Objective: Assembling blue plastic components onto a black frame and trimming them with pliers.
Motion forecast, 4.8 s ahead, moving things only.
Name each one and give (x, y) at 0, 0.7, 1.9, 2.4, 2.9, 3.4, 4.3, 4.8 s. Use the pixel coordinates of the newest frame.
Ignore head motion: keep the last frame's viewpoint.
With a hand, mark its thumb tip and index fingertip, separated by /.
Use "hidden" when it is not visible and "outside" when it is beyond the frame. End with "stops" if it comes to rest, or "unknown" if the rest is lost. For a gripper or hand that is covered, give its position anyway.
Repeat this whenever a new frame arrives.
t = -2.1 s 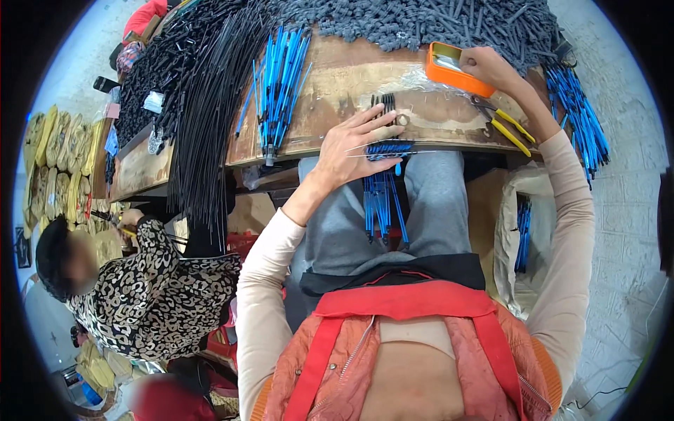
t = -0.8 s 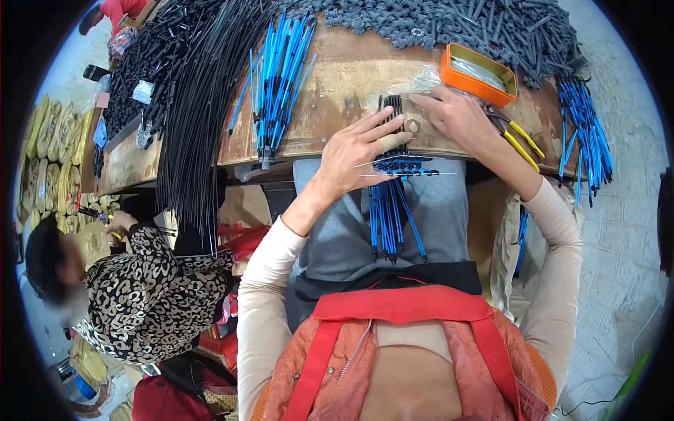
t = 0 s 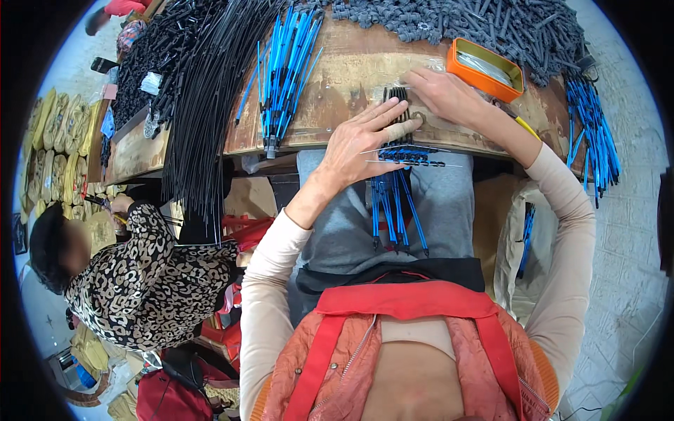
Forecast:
bundle of blue and black umbrella ribs: (396, 168) (394, 170) (396, 170) (393, 168) (421, 142) (411, 166) (419, 155) (414, 154)
grey plastic notched hub: hidden hidden hidden hidden hidden hidden (390, 55) (377, 71)
left hand: (404, 161)/(421, 124) (404, 166)/(424, 115) (407, 161)/(424, 132) (410, 162)/(420, 133) (434, 165)/(431, 136) (413, 196)/(417, 162) (398, 63)/(387, 51) (372, 70)/(376, 57)
right hand: (419, 92)/(406, 81) (415, 94)/(395, 83) (416, 97)/(400, 82) (434, 142)/(408, 110) (410, 139)/(400, 107) (401, 155)/(395, 138) (403, 140)/(396, 131) (407, 130)/(395, 120)

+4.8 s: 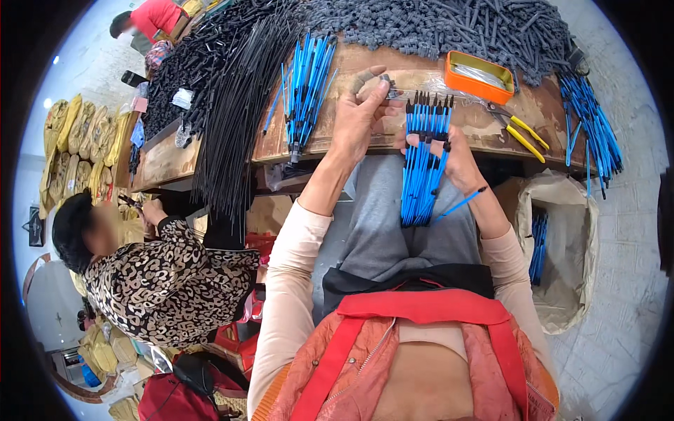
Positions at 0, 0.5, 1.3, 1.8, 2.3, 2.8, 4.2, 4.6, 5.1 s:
bundle of blue and black umbrella ribs: (424, 158) (422, 158) (424, 158) (424, 159) (423, 158) (422, 160) (423, 165) (422, 169) (423, 174)
grey plastic notched hub: (389, 87) (391, 88) (394, 88) (400, 90) (398, 89) (398, 92) (404, 92) (403, 98) (407, 100)
left hand: (384, 86)/(387, 76) (384, 87)/(388, 73) (385, 92)/(387, 76) (390, 96)/(392, 77) (387, 93)/(391, 80) (385, 100)/(391, 86) (406, 107)/(398, 88) (404, 110)/(397, 92) (402, 107)/(408, 97)
right hand: (417, 137)/(407, 130) (413, 139)/(402, 130) (415, 137)/(404, 132) (416, 137)/(403, 132) (417, 137)/(403, 131) (410, 138)/(403, 129) (429, 146)/(422, 130) (422, 147)/(416, 137) (426, 151)/(417, 144)

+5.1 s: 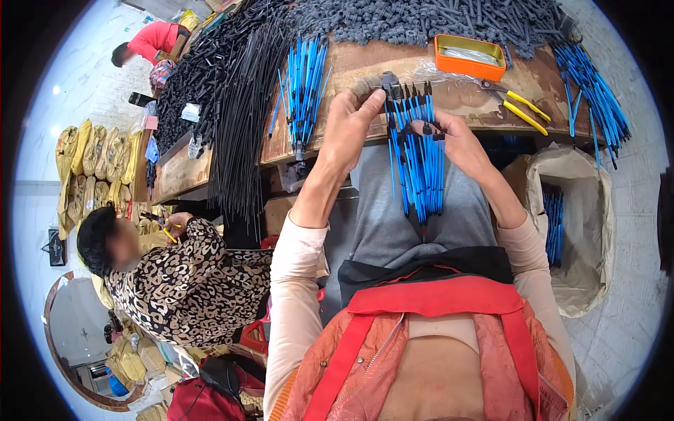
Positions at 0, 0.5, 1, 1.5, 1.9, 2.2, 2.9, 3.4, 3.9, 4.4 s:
bundle of blue and black umbrella ribs: (416, 152) (416, 165) (414, 180) (415, 199) (408, 211) (398, 217) (417, 214) (405, 215) (387, 220) (384, 225)
grey plastic notched hub: (390, 84) (392, 96) (387, 110) (391, 140) (383, 146) (364, 155) (396, 147) (382, 150) (368, 161) (356, 172)
thin metal binding wire: (406, 90) (411, 93) (410, 105) (408, 125) (406, 142) (392, 150) (417, 151) (406, 151) (386, 160) (374, 173)
left hand: (384, 91)/(392, 82) (382, 102)/(396, 95) (376, 116)/(390, 106) (377, 151)/(395, 134) (374, 158)/(377, 141) (373, 168)/(370, 159) (396, 157)/(408, 146) (389, 155)/(395, 143) (370, 166)/(384, 153) (364, 180)/(366, 169)
right hand: (415, 130)/(408, 125) (418, 142)/(406, 138) (417, 155)/(425, 163) (413, 184)/(407, 189) (399, 190)/(396, 197) (386, 204)/(388, 204) (408, 197)/(410, 206) (415, 199)/(415, 197) (400, 201)/(400, 206) (387, 207)/(394, 212)

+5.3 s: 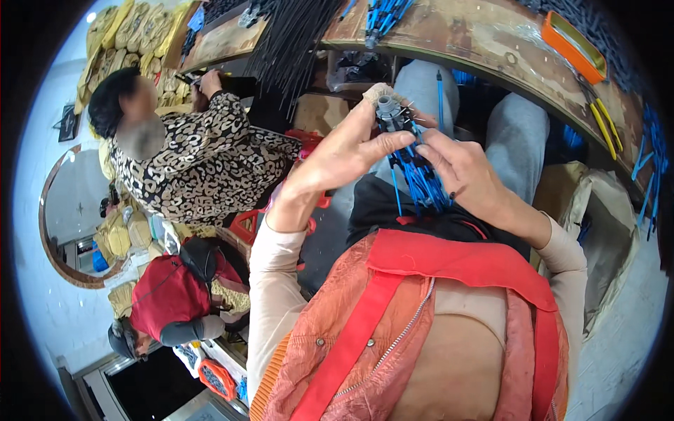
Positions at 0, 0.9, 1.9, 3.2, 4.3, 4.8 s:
bundle of blue and black umbrella ribs: (417, 166) (449, 168) (426, 132) (427, 168) (425, 145) (427, 143)
grey plastic notched hub: (388, 109) (442, 115) (437, 90) (437, 126) (428, 93) (429, 90)
yellow-handled pliers: (597, 112) (597, 112) (497, 85) (492, 167) (493, 132) (502, 131)
thin metal binding wire: (406, 112) (460, 128) hidden hidden hidden (450, 108)
left hand: (414, 135)/(412, 110) (459, 141)/(456, 132) (454, 107)/(445, 95) (454, 150)/(460, 128) (449, 122)/(448, 108) (452, 123)/(459, 95)
right hand: (424, 150)/(425, 148) (565, 119)/(572, 111) (504, 97)/(471, 54) (488, 191)/(486, 165) (498, 128)/(514, 167) (498, 143)/(495, 141)

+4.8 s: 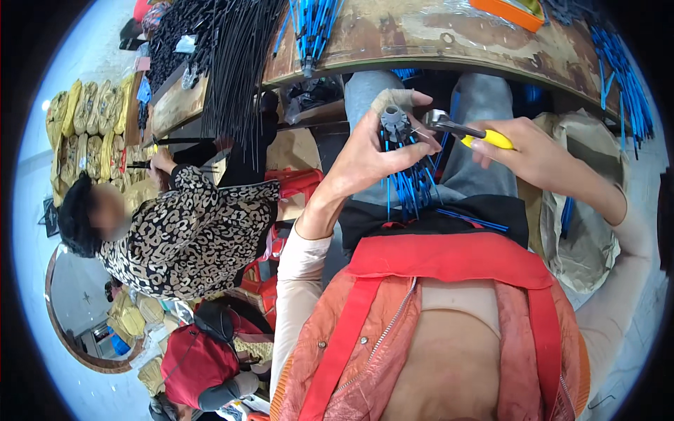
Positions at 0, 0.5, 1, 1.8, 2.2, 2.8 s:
bundle of blue and black umbrella ribs: (408, 174) (413, 178) (423, 185) (410, 195) (405, 198) (405, 198)
grey plastic notched hub: (394, 119) (402, 125) (411, 129) (398, 147) (393, 150) (389, 151)
yellow-handled pliers: (476, 135) (474, 145) (484, 140) (472, 169) (469, 179) (465, 174)
thin metal binding wire: (420, 131) hidden hidden hidden hidden (410, 164)
left hand: (426, 146)/(425, 113) (432, 158)/(436, 132) (456, 170)/(449, 130) (442, 187)/(443, 143) (435, 195)/(438, 145) (437, 187)/(432, 158)
right hand: (476, 151)/(472, 146) (478, 160)/(469, 141) (498, 168)/(491, 127) (494, 198)/(495, 168) (493, 217)/(482, 194) (467, 186)/(479, 197)

